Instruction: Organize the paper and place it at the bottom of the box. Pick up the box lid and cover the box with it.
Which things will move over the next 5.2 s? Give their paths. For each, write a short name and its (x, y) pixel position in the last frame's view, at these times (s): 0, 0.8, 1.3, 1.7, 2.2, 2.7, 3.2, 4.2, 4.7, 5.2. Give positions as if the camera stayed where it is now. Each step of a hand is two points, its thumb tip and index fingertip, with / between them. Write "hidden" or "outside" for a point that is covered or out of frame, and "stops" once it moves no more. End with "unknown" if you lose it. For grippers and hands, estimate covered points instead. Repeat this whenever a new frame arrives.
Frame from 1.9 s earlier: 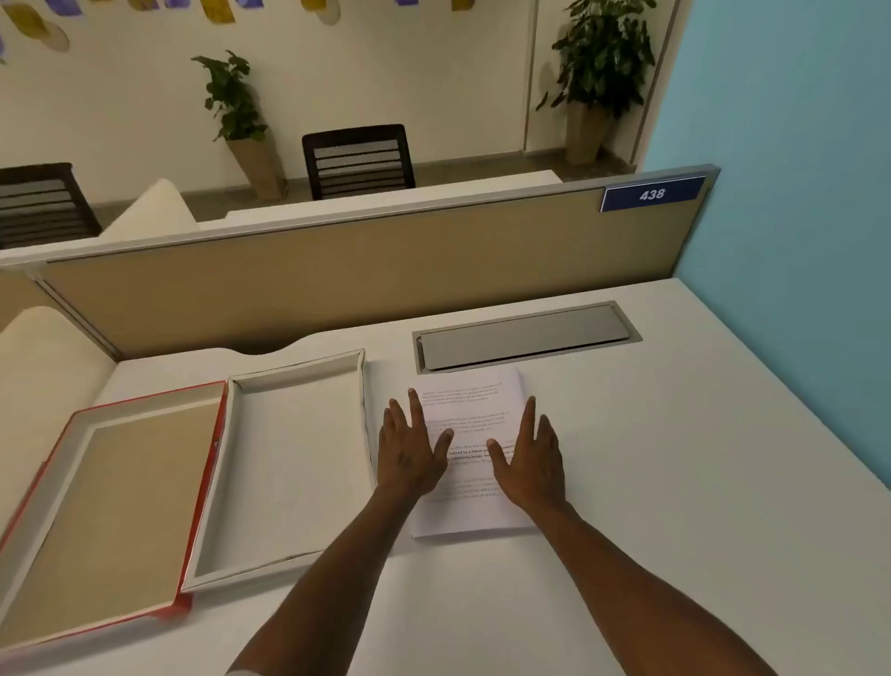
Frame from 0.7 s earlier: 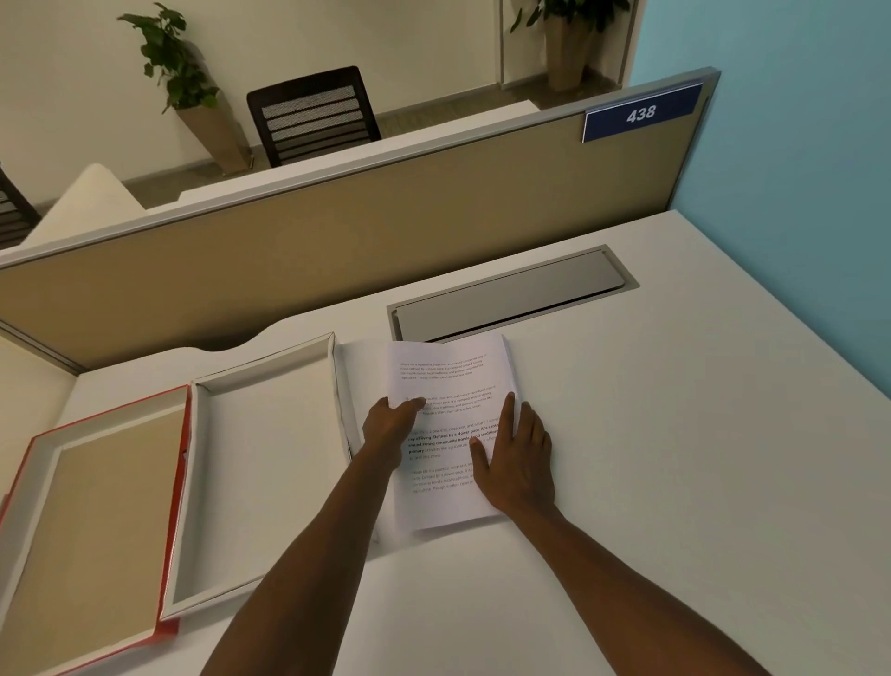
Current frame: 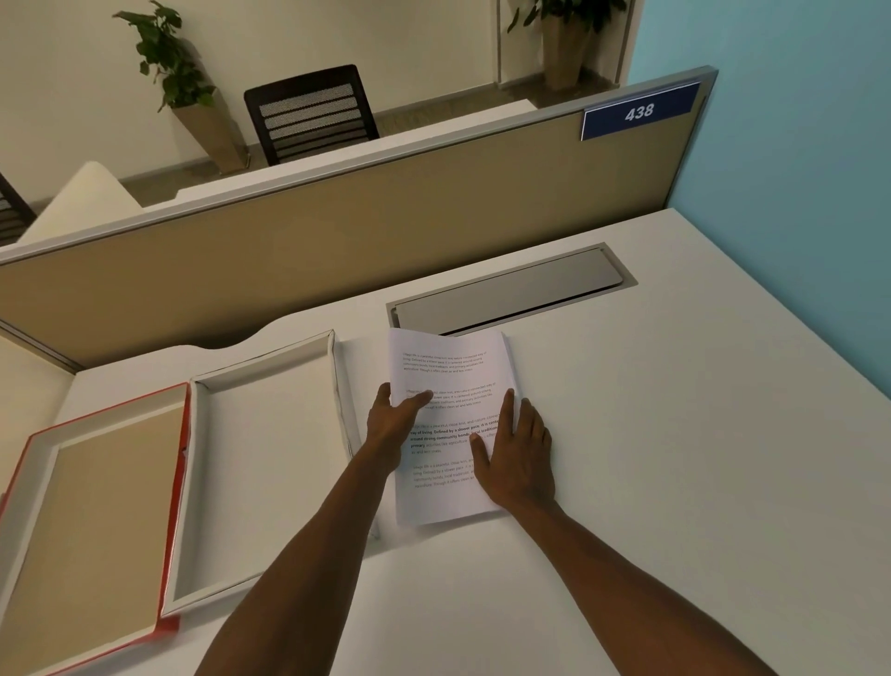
stack of printed white paper: (452, 425) (482, 406) (469, 411) (443, 422) (248, 500) (194, 474) (200, 476) (162, 501) (70, 573) (70, 573)
left hand: (432, 392)/(405, 384) (451, 394)/(429, 366) (434, 425)/(414, 395) (408, 425)/(393, 401) (236, 493)/(240, 473) (210, 482)/(212, 468) (235, 488)/(190, 453) (234, 517)/(221, 483) (120, 581)/(107, 557) outside
right hand: (472, 435)/(510, 396) (516, 373)/(522, 369) (511, 425)/(529, 392) (501, 425)/(511, 396) (338, 456)/(347, 433) (282, 432)/(307, 426) (299, 451)/(325, 415) (267, 521)/(275, 491) (176, 581)/(180, 541) (153, 625)/(157, 588)

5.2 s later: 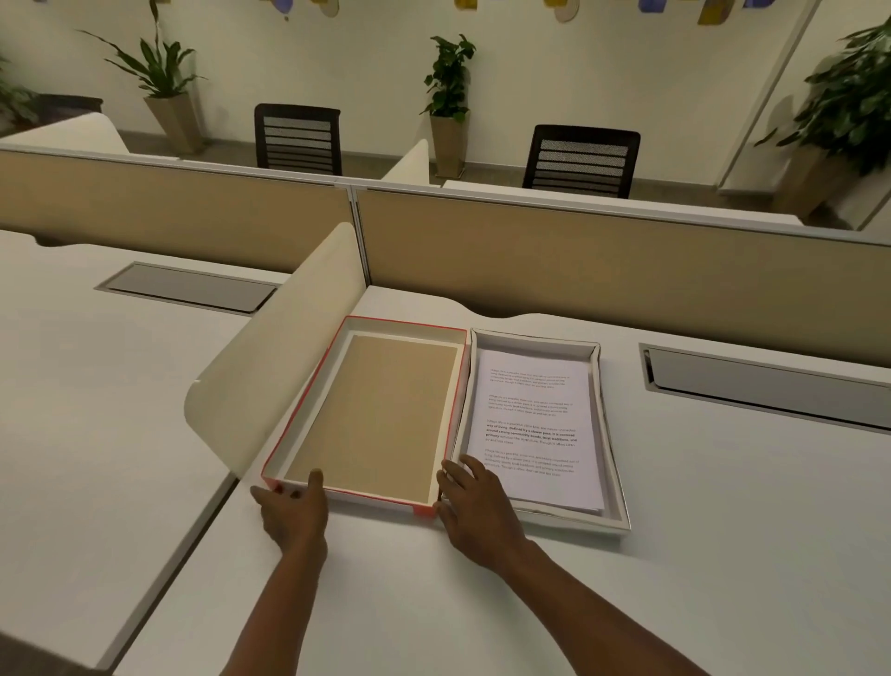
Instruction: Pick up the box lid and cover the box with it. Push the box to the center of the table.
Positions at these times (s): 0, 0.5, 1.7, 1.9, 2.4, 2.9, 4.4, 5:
red-edged box lid: (379, 413) (371, 396) (445, 362) (440, 344) (474, 368) (533, 402) (535, 416) (531, 423)
left hand: (320, 476)/(276, 491) (315, 441)/(272, 438) (405, 383)/(417, 368) (398, 378)/(417, 387) (404, 399)/(424, 399) (447, 415)/(456, 400) (465, 433)/(456, 430) (463, 447)/(445, 421)
right hand: (440, 502)/(442, 476) (420, 459)/(429, 435) (451, 310)/(446, 308) (478, 309)/(461, 300) (584, 368)/(567, 358) (619, 454)/(617, 440) (618, 472)/(617, 461) (606, 489)/(612, 475)

